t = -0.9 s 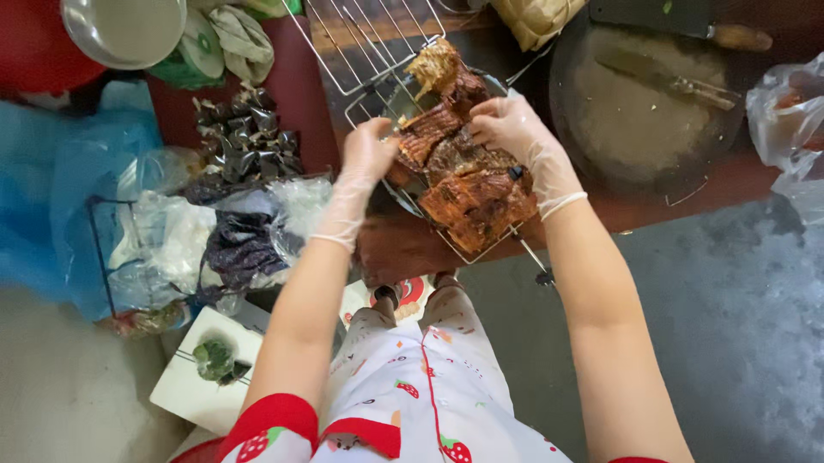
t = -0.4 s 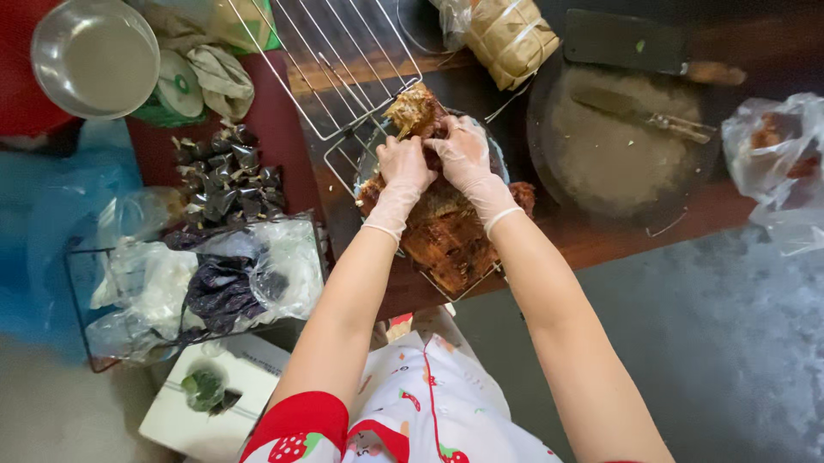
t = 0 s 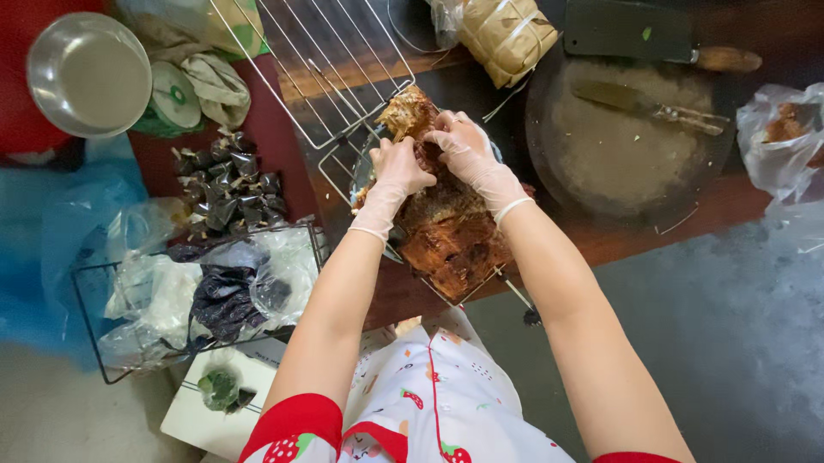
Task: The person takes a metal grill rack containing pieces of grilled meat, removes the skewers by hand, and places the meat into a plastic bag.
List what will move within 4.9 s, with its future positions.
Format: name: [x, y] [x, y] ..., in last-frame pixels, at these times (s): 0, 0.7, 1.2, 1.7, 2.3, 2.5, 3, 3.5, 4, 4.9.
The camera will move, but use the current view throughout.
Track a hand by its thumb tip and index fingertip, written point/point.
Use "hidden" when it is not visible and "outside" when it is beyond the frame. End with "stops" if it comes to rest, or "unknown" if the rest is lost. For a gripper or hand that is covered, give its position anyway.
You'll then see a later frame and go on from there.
ribbed piece of grilled meat: [397, 177] [395, 175] [402, 169] [405, 162] [407, 161] [407, 156] [401, 153] [396, 153] [389, 153] [399, 151]
left hand: [432, 181]/[411, 156] [431, 178]/[410, 150] [428, 175]/[411, 146] [426, 171]/[411, 145] [429, 173]/[415, 146] [428, 160]/[409, 125] [417, 158]/[400, 124] [413, 159]/[399, 126] [406, 167]/[394, 134] [394, 166]/[371, 125]
right hand: [446, 159]/[428, 140] [438, 143]/[427, 139] [429, 135]/[430, 129] [432, 133]/[429, 127] [435, 131]/[429, 125] [436, 139]/[429, 128] [421, 183]/[418, 173] [421, 186]/[416, 167] [421, 189]/[413, 168] [415, 196]/[416, 164]

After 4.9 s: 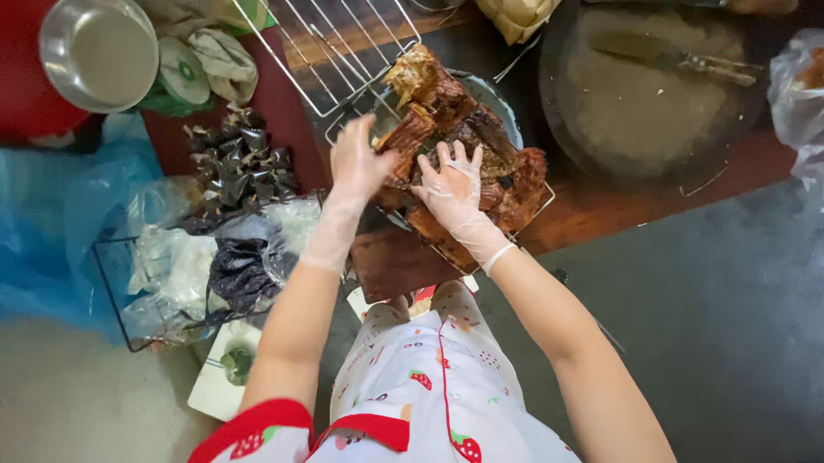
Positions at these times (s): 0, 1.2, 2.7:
ribbed piece of grilled meat: [403, 145] [412, 148] [396, 196]
left hand: [398, 160]/[375, 118] [403, 172]/[407, 144] [416, 199]/[412, 178]
right hand: [419, 190]/[420, 158] [423, 202]/[428, 165] [423, 193]/[412, 174]

